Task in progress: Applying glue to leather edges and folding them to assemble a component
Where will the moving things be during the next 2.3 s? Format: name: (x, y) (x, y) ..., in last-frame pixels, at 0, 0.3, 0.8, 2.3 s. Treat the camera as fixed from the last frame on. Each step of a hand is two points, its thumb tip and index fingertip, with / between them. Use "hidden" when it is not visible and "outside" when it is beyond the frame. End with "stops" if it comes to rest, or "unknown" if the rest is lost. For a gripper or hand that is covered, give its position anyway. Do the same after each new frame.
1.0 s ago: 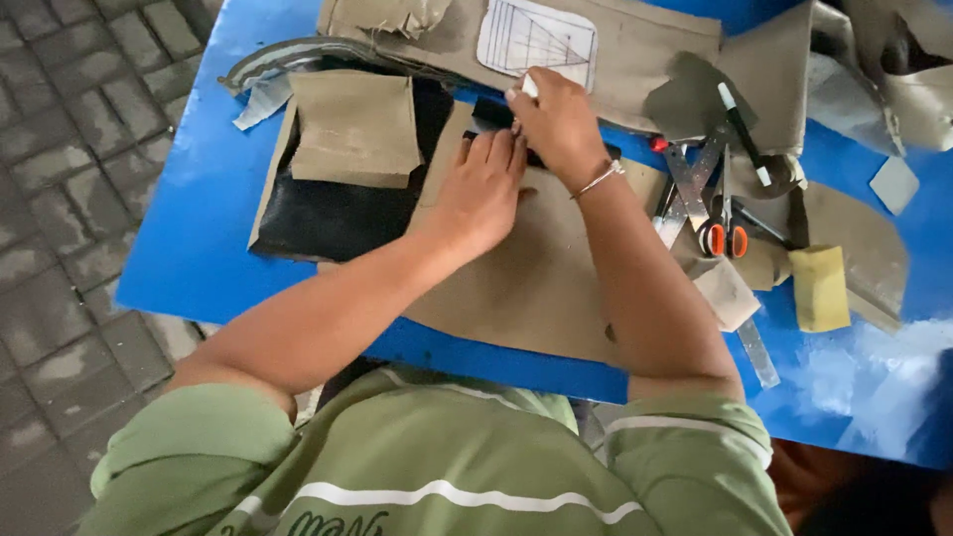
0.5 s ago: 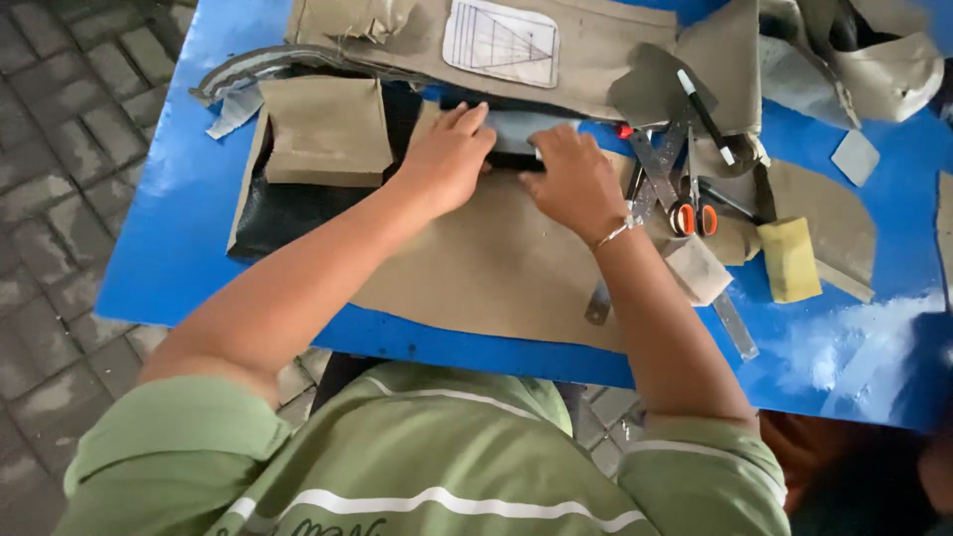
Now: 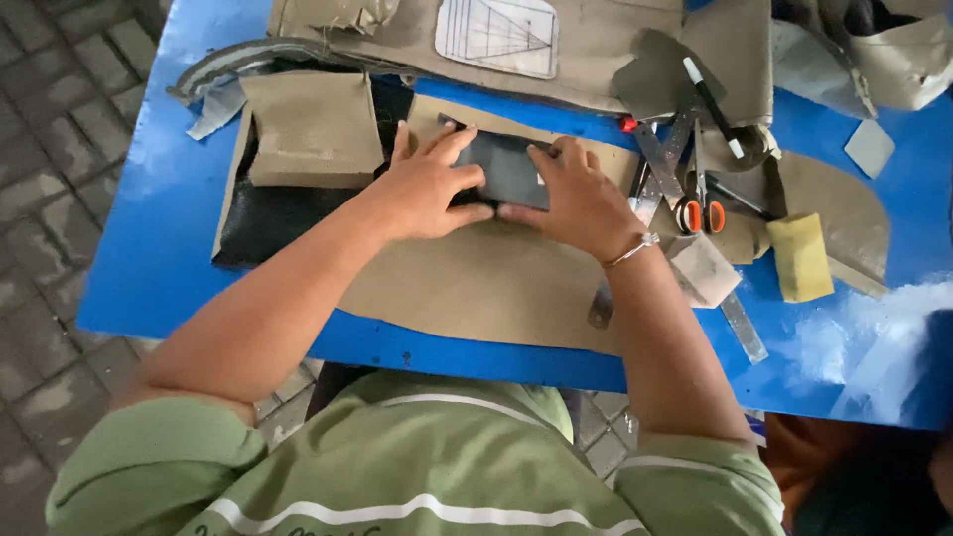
black rectangular leather piece: (511, 170) (510, 172) (510, 170) (483, 163)
small white applicator stick: (541, 180) (544, 183) (538, 164) (492, 173)
left hand: (492, 218)/(481, 191) (484, 196)/(475, 161) (489, 199)/(470, 133) (471, 212)/(471, 150)
right hand: (502, 211)/(533, 153) (518, 205)/(533, 149) (549, 189)/(539, 154) (483, 173)/(501, 185)

